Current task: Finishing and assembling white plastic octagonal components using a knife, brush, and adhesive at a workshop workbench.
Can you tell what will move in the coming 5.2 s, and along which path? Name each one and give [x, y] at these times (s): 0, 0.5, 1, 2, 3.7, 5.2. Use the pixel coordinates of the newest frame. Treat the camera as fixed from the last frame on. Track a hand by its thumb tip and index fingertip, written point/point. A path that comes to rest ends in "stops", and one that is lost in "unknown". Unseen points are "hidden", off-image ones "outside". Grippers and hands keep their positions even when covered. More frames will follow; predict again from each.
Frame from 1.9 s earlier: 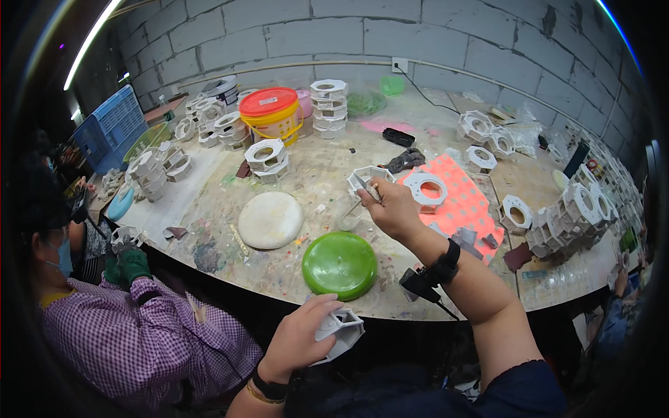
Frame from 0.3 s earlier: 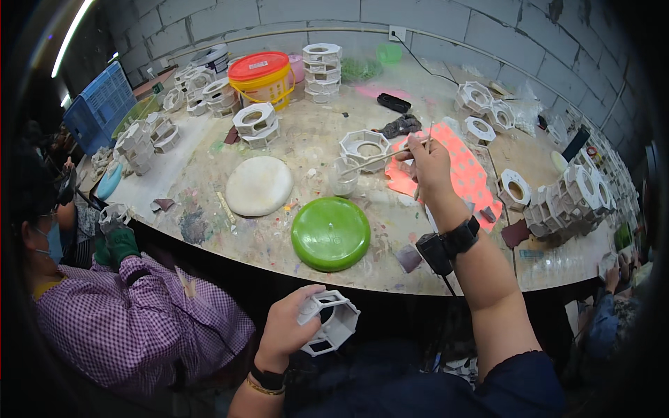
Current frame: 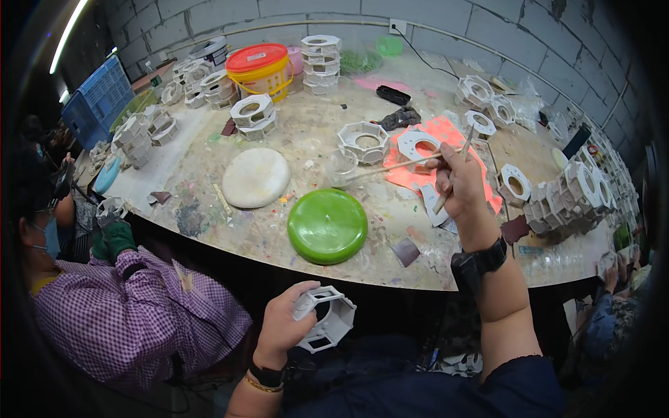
white octagonal plastic component: [325, 319] [327, 322] [327, 322] [321, 324] [282, 318] [282, 351]
knife with white wrapped handle: [456, 167] [437, 203] [441, 202] [447, 151] hidden hidden
thin wooden stick: [395, 166] [389, 216] [390, 214] [392, 142] [319, 106] [312, 106]
clear plastic cup of whitish paste: [339, 167] [339, 167] [339, 167] [339, 167] [291, 125] [297, 127]
left hand: [313, 313]/[316, 287] [313, 318]/[316, 291] [314, 318]/[318, 291] [307, 318]/[310, 292] [270, 317]/[270, 295] [110, 302]/[114, 294]
right hand: [446, 143]/[437, 151] [418, 193]/[414, 200] [421, 193]/[416, 200] [431, 126]/[424, 134] [309, 131]/[307, 128] [335, 83]/[336, 89]

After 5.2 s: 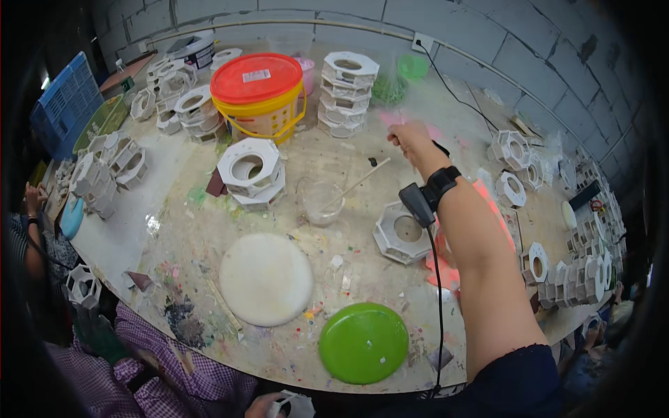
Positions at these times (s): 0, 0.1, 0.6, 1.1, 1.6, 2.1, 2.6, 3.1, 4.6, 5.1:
white octagonal plastic component: [293, 407] [299, 402] outside outside hidden hidden hidden outside hidden hidden
knife with white wrapped handle: hidden hidden [466, 309] outside [402, 406] outside outside outside [424, 362] [423, 366]
clear plastic cup of clear liquid: [390, 125] [411, 129] [420, 336] outside outside outside outside outside [352, 399] [352, 400]
left hand: [109, 367]/[111, 358] [290, 398]/[290, 385] outside/[331, 417] outside/[338, 410] outside/[339, 412] outside outside/[330, 414] outside/[350, 412] [364, 409]/[349, 391] unknown
right hand: [371, 129]/[371, 138] [423, 135]/[424, 142] [440, 330]/[447, 335] outside [392, 412]/[380, 402] outside outside outside [428, 370]/[423, 361] [424, 374]/[420, 367]

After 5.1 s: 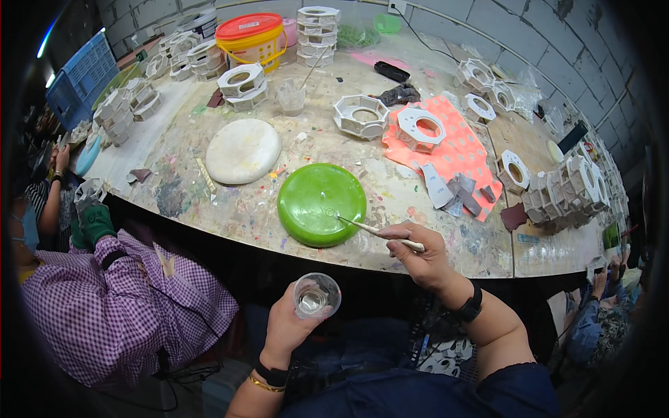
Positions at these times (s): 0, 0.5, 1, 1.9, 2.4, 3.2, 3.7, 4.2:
knife with white wrapped handle: [384, 234] [381, 236] [379, 236] [373, 250] [373, 249] [375, 248] [369, 251] [390, 229]
right hand: [387, 246]/[380, 235] [387, 247]/[379, 236] [387, 247]/[380, 235] [383, 269]/[370, 256] [382, 265]/[371, 250] [382, 263]/[374, 246] [384, 273]/[368, 260] [399, 232]/[393, 224]

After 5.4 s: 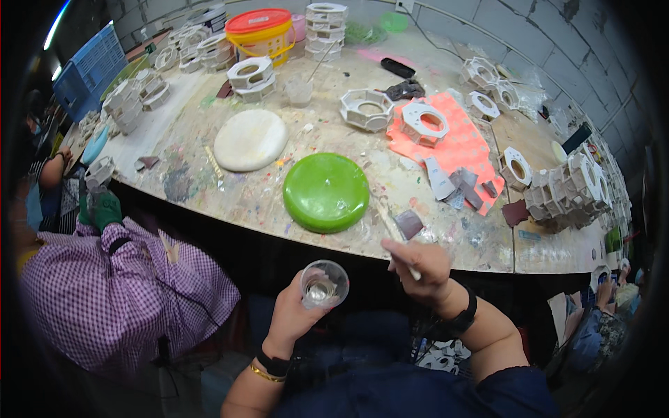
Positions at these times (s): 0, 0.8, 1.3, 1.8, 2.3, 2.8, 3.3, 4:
white octagonal plastic component: hidden hidden [320, 286] [288, 301] [286, 309] [292, 307] [282, 309] [277, 308]
knife with white wrapped handle: [397, 238] [354, 241] [391, 203] [398, 65] [394, 81] [446, 174] [422, 229] [429, 245]
clear plastic cup of clear liquid: [323, 285] [337, 295] [357, 237] [374, 84] [376, 91] hidden hidden hidden
left hand: [335, 302]/[321, 275] [349, 303]/[335, 272] [336, 296]/[322, 265] [299, 308]/[287, 280] [287, 308]/[279, 285] [288, 311]/[272, 282] [298, 326]/[257, 290] [301, 334]/[300, 325]
right hand: [392, 261]/[382, 243] [350, 280]/[349, 261] [372, 210]/[373, 192] [386, 76]/[388, 70] [379, 90]/[388, 83] [456, 177]/[451, 162] [454, 230]/[435, 221] [442, 255]/[431, 239]

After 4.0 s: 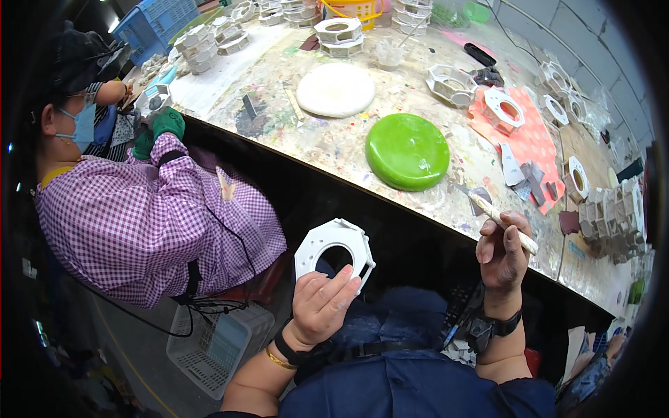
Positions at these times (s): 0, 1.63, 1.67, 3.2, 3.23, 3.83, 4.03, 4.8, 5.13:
white octagonal plastic component: [334, 258] [360, 275] [361, 274] [355, 281] [355, 279] [355, 316] stops
knife with white wrapped handle: [500, 220] [422, 250] [423, 250] [465, 207] [466, 209] [441, 288] [447, 291] [437, 286] [437, 285]
left hand: [349, 292]/[356, 278] [343, 270]/[339, 243] [348, 271]/[340, 243] [341, 257]/[343, 248] [340, 257]/[343, 247] [349, 292]/[353, 279] [349, 296]/[353, 282] stops
right hand: [510, 232]/[502, 215] [383, 291]/[403, 255] [385, 291]/[404, 255] [467, 205]/[458, 197] [467, 211]/[458, 201] [443, 296]/[435, 285] [448, 292]/[440, 285] [439, 279]/[430, 280] [437, 280]/[429, 281]

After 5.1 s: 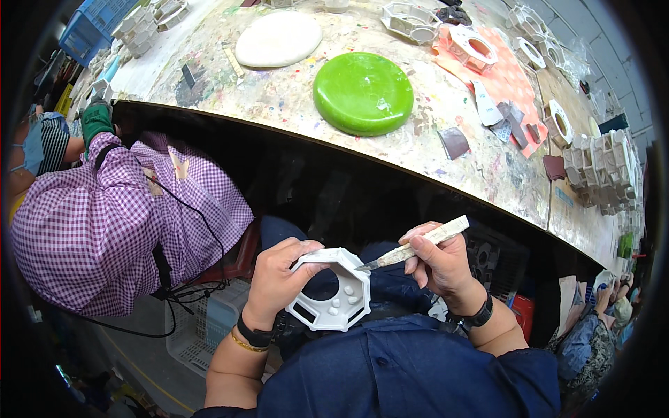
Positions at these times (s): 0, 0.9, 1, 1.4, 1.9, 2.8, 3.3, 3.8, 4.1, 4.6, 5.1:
knife with white wrapped handle: [416, 245] [416, 243] [416, 244] [417, 245] [419, 246] [423, 248] [418, 274] stops
right hand: [415, 238]/[405, 240] [414, 240]/[405, 240] [415, 241]/[406, 241] [414, 239]/[405, 241] [415, 241]/[407, 243] [417, 251]/[408, 248] [412, 283]/[407, 276] [416, 288]/[409, 281] stops

